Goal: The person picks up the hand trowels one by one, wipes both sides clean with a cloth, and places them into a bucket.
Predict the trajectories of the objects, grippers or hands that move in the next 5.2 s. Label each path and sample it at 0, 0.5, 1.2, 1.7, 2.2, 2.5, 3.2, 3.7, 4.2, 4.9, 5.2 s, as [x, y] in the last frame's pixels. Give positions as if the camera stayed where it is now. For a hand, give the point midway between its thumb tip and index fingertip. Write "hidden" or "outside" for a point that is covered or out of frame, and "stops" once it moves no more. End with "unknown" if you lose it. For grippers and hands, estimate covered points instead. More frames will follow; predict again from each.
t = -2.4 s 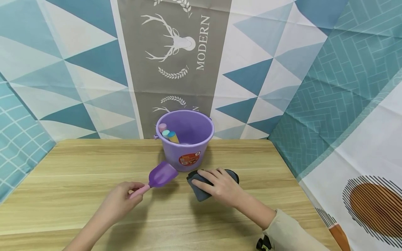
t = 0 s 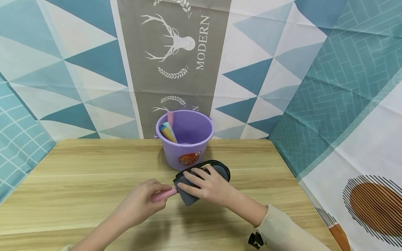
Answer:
purple trowel with pink handle: [173, 192] [174, 192] [179, 191] [179, 190] [178, 187] [177, 186] [179, 183] [178, 181] stops
dark grey cloth: [200, 181] [203, 180] [211, 177] [217, 174] [213, 176] [207, 180] [211, 178] [219, 173] [211, 179] [211, 181] [218, 178]
right hand: [180, 187] [182, 185] [191, 180] [198, 176] [194, 177] [187, 182] [190, 182] [199, 175] [188, 181] [188, 186] [196, 181]

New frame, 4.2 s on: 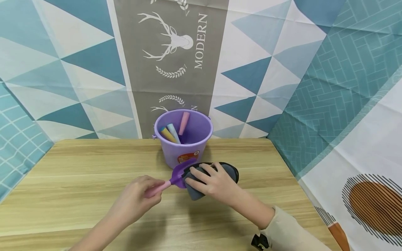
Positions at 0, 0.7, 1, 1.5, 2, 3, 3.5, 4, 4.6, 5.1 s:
purple trowel with pink handle: [175, 180] [176, 181] [176, 180] [175, 182] [172, 188] [178, 185] [178, 185] [176, 181] [177, 179] [178, 173]
dark grey cloth: [209, 179] [209, 181] [216, 178] [215, 175] [201, 181] [214, 172] [219, 169] [211, 177] [218, 174] [218, 168]
right hand: [187, 181] [187, 186] [195, 181] [194, 177] [179, 184] [193, 173] [200, 169] [190, 178] [199, 175] [209, 163]

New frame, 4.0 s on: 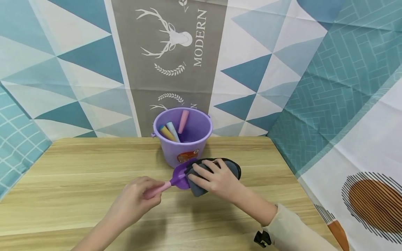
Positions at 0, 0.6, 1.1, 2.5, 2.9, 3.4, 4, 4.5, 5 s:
purple trowel with pink handle: [175, 181] [176, 179] [178, 172] [192, 167] [192, 168] [187, 165] [189, 167] [191, 166] [186, 161]
dark grey cloth: [211, 176] [218, 173] [217, 167] [216, 162] [214, 164] [202, 176] [213, 160] [211, 164] [201, 173]
left hand: [158, 193] [157, 192] [155, 188] [175, 184] [179, 185] [174, 182] [174, 185] [177, 183] [173, 179]
right hand: [190, 177] [199, 174] [208, 162] [212, 155] [210, 156] [198, 170] [207, 153] [203, 158] [197, 169]

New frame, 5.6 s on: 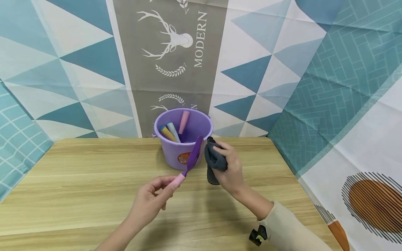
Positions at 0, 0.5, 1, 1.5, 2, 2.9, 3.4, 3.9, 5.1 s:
purple trowel with pink handle: [188, 167] [188, 165] [184, 161] [190, 169] [189, 165] [179, 153] [175, 147] [172, 144] [176, 139]
dark grey cloth: [214, 160] [207, 166] [203, 172] [215, 160] [209, 168] [204, 175] [208, 177] [210, 178] [211, 180]
left hand: [174, 185] [175, 183] [172, 180] [176, 187] [174, 183] [162, 172] [158, 165] [156, 158] [158, 141]
right hand: [209, 154] [201, 161] [199, 167] [209, 154] [202, 163] [198, 173] [197, 177] [197, 178] [197, 180]

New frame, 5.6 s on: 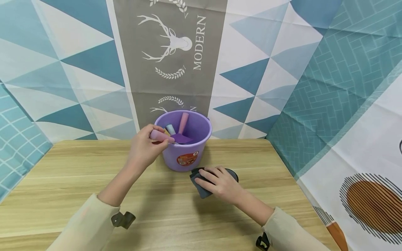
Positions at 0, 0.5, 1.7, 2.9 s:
purple trowel with pink handle: [174, 139] [165, 131] [170, 127] [169, 134]
dark grey cloth: [210, 182] [209, 183] [207, 186] [207, 190]
left hand: [161, 138] [163, 133] [168, 129] [166, 133]
right hand: [196, 182] [193, 184] [191, 189] [189, 197]

